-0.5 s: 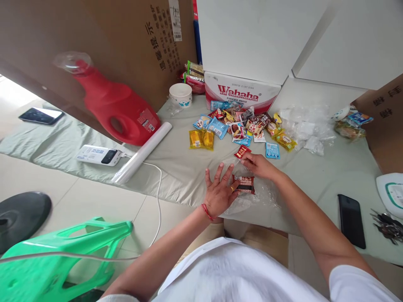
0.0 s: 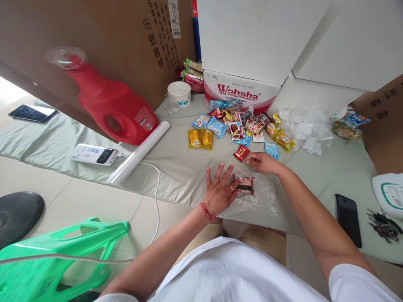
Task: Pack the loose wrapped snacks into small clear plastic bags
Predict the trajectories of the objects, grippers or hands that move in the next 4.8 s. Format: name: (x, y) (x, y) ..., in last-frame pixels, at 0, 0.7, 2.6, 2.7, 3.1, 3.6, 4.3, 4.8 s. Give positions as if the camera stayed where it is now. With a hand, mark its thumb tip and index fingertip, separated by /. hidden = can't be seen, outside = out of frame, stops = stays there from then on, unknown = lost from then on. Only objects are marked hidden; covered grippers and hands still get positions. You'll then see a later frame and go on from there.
pink translucent plastic bowl: (195, 83) (195, 83) (195, 83) (195, 83) (195, 83) (190, 86) (196, 101) (257, 105)
clear plastic film sheet: (252, 195) (256, 196) (315, 138) (323, 144) (304, 178) stops
green-edged wafer packets: (194, 69) (194, 69) (194, 69) (194, 69) (194, 69) (191, 76) (195, 94) (252, 90)
left hand: (238, 191)/(240, 182) (225, 186)/(232, 177) (225, 191)/(226, 176) (214, 190)/(215, 178) (197, 117)/(198, 115) (205, 99)/(201, 95) (197, 123)/(198, 121) (227, 114)/(217, 114)
right hand: (245, 161)/(246, 165) (257, 166)/(253, 159) (307, 136)/(312, 139) (310, 136)/(311, 140) (302, 181)/(304, 183) (299, 181)/(302, 188) stops

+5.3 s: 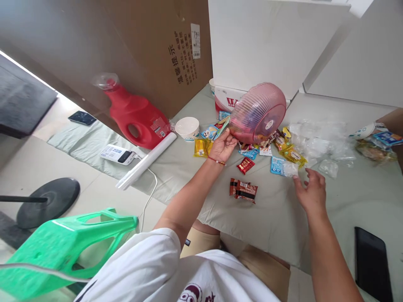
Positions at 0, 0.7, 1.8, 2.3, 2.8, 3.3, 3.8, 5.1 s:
pink translucent plastic bowl: (258, 113) (329, 145) (389, 166) (384, 161) (374, 153) stops
white paper cup: (187, 128) (187, 128) (187, 128) (187, 126) (241, 164) (278, 215) (335, 202) hidden
clear plastic wrap piece: (187, 125) (187, 125) (187, 125) (187, 122) (242, 161) (272, 211) (282, 200) (194, 129)
green-edged wafer packets: (245, 114) (236, 119) stops
left hand: (231, 127)/(226, 135) (270, 156)/(263, 164) (255, 208)/(264, 208) (190, 138)/(190, 131) (236, 183)/(239, 182) (271, 229)/(276, 209) (278, 208)/(278, 206) (199, 122)/(197, 126)

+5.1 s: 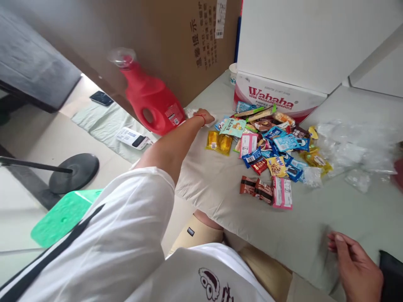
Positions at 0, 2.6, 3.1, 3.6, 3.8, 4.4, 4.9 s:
clear plastic wrap piece: (208, 118) (311, 162) (311, 162) (311, 162) (311, 162) (311, 162) (315, 163)
brown snack packets: (256, 190) (256, 190) (256, 190) (256, 190) (256, 190) (255, 181) (236, 163)
pink and white snack packet: (282, 192) (282, 192) (282, 192) (282, 192) (282, 192) (294, 200) (307, 201)
left hand: (216, 111)/(212, 115) (240, 199)/(243, 199) (239, 199)/(243, 199) (239, 200)/(242, 201) (238, 201)/(243, 202) (247, 179)/(255, 175) (273, 201)/(277, 207)

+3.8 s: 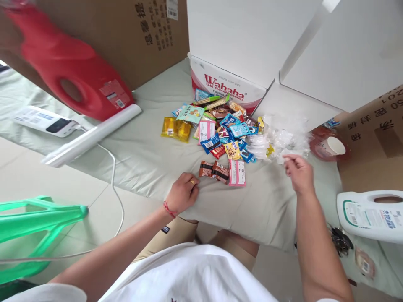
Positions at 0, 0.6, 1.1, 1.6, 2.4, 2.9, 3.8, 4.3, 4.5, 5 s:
clear plastic wrap piece: (258, 146) (258, 146) (261, 147) (234, 163) (232, 172) (233, 173) (232, 169) (230, 167) (232, 164) (236, 174)
brown snack packets: (214, 171) (214, 165) (197, 150) stops
pink and white snack packet: (237, 172) (248, 176) (258, 177) stops
left hand: (195, 185)/(200, 186) (204, 164)/(213, 160) (226, 179)/(229, 184) (224, 157)/(226, 163) (228, 167)/(226, 167) (226, 160)/(224, 162) (225, 161)/(225, 162) (223, 160)/(224, 161) (223, 160)/(226, 161) (222, 157)/(222, 159)
right hand: (287, 159)/(284, 157) (246, 185)/(251, 174) (267, 159)/(269, 159) (230, 168)/(234, 172) (232, 170)/(233, 170) (285, 157)/(303, 162) (227, 176)/(229, 175) (230, 172)/(234, 168) (230, 169)/(231, 171) (249, 173)/(252, 176)

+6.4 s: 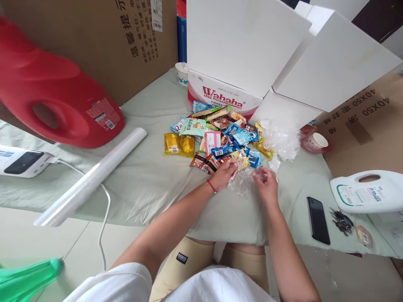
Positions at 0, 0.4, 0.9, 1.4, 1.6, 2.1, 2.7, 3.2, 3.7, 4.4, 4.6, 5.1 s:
clear plastic wrap piece: (244, 182) (252, 180) (264, 203) (254, 208) (250, 207) (236, 211) (239, 221) (238, 208) (250, 210) (241, 211) stops
pink and white snack packet: (269, 179) (269, 179) (269, 179) (269, 179) (269, 179) (269, 179) (269, 179) (269, 179) (269, 179) (293, 182) (255, 194) (266, 190)
left hand: (241, 163)/(236, 167) (240, 161)/(235, 166) (247, 183)/(238, 175) (239, 185)/(236, 186) (236, 184)/(230, 189) (200, 183)/(198, 186) (243, 192)/(235, 187) (202, 182)/(199, 183) (229, 200)/(231, 189) (228, 208)/(231, 194) (231, 206)/(235, 192) (216, 200)/(219, 185)
right hand: (254, 174)/(258, 171) (275, 190)/(275, 194) (286, 196)/(286, 198) (248, 189)/(245, 187) (251, 190)/(247, 190) (261, 250)/(254, 247) (254, 194)/(252, 193) (266, 195)/(263, 197) (276, 200)/(272, 202) (285, 188)/(292, 178) (261, 202)/(263, 187) (265, 197)/(268, 186)

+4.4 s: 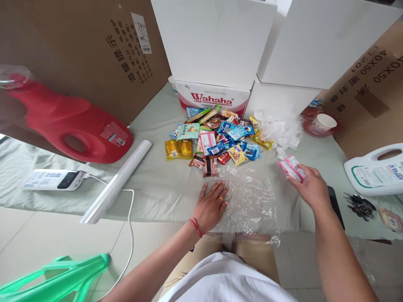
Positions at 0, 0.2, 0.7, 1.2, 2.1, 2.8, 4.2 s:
clear plastic wrap piece: (248, 204) (248, 204) (248, 204) (248, 204) (248, 204) (248, 204) (237, 188)
pink and white snack packet: (292, 169) (250, 185) (264, 181) (233, 192) (233, 192) (233, 192) (240, 194)
pink and white snack packet: (208, 142) (208, 142) (208, 142) (208, 142) (228, 185) (236, 188) (237, 186)
left hand: (227, 201)/(230, 188) (230, 199)/(233, 186) (215, 195)/(217, 181) (215, 196)/(216, 180) (215, 196)/(216, 181) (206, 205)/(212, 191) (229, 207)/(239, 196)
right hand: (284, 177)/(292, 165) (256, 193)/(258, 178) (262, 187)/(266, 177) (229, 175)/(227, 167) (230, 197)/(226, 176) (251, 218)/(248, 199) (236, 171)/(233, 162)

